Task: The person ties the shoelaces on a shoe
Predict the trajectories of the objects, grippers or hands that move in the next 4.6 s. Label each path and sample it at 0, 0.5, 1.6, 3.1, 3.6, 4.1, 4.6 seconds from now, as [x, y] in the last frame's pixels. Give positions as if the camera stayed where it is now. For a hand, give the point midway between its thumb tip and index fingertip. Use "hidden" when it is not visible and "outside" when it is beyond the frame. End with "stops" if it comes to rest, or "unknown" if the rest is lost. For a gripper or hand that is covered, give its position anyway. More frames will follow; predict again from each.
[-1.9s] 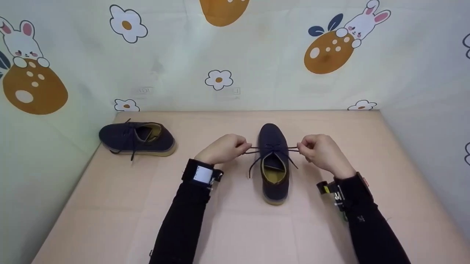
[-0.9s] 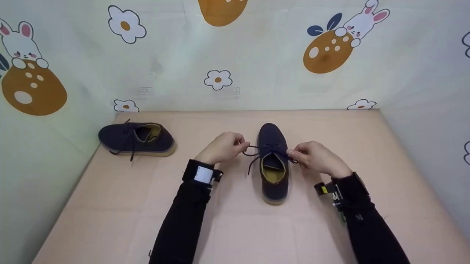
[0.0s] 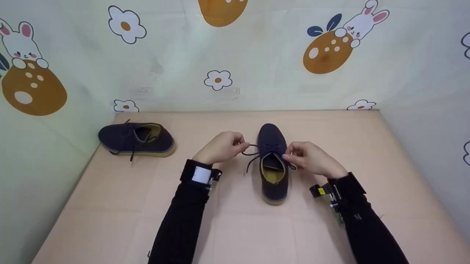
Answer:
navy lace-up shoe: [272, 163] [273, 163] [273, 163] [351, 138] [358, 141] [362, 139] [362, 139]
left hand: [243, 150] [239, 152] [240, 160] [275, 143] [252, 142] [195, 121] [125, 131]
right hand: [283, 161] [290, 157] [293, 145] [363, 139] [369, 136] [365, 126] [318, 135]

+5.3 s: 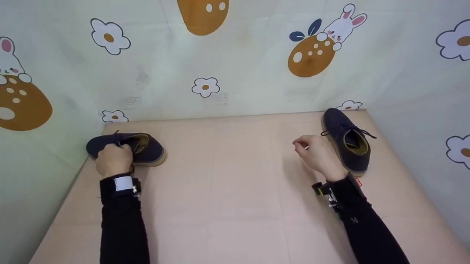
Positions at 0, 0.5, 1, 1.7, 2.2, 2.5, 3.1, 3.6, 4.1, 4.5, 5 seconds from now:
navy lace-up shoe: [127, 149] [170, 143] [244, 158] [261, 174] [260, 174] [258, 175] stops
left hand: [119, 154] [153, 143] [228, 155] [247, 171] [238, 157] [232, 153] [227, 144] [224, 127] [278, 135] [238, 144] [230, 148]
right hand: [291, 147] [288, 148] [280, 151] [267, 162] [265, 166] [279, 147] [311, 132] [313, 127] [311, 128] [306, 133] [305, 134]

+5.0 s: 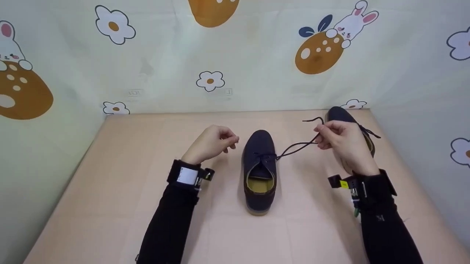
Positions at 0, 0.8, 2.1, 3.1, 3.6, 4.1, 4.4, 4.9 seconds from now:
left hand: [235, 143] [256, 152] [240, 155] [256, 150] [255, 151] [253, 152] [252, 151] [249, 153]
right hand: [311, 132] [276, 153] [328, 140] [269, 150] [269, 157] [270, 160] [287, 152] [273, 158]

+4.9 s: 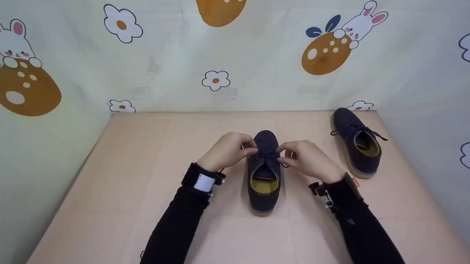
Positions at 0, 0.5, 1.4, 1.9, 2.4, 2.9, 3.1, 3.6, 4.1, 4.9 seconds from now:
left hand: [254, 153] [251, 152] [239, 150] [225, 160] [225, 165] [227, 161] [228, 158] [237, 126] [243, 113] [252, 164]
right hand: [278, 158] [298, 156] [286, 158] [298, 161] [305, 156] [304, 159] [305, 159] [308, 159] [306, 158] [296, 141]

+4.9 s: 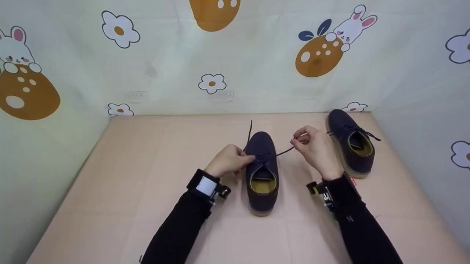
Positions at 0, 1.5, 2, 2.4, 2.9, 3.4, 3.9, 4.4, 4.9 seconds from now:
left hand: [248, 165] [249, 153] [243, 156] [242, 152] [240, 163] [237, 178] [241, 155] [256, 168] [252, 161]
right hand: [291, 142] [252, 159] [256, 158] [257, 157] stops

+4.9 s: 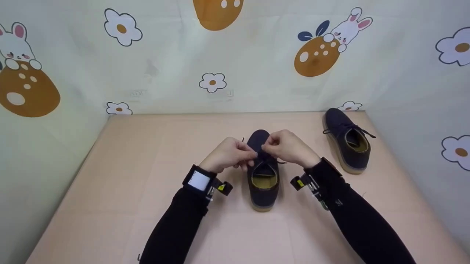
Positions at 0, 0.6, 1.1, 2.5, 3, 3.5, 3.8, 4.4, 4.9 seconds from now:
right hand: [262, 151] [264, 151] [264, 150] [263, 151] [259, 159] [264, 165] [272, 161] [262, 155] [263, 159]

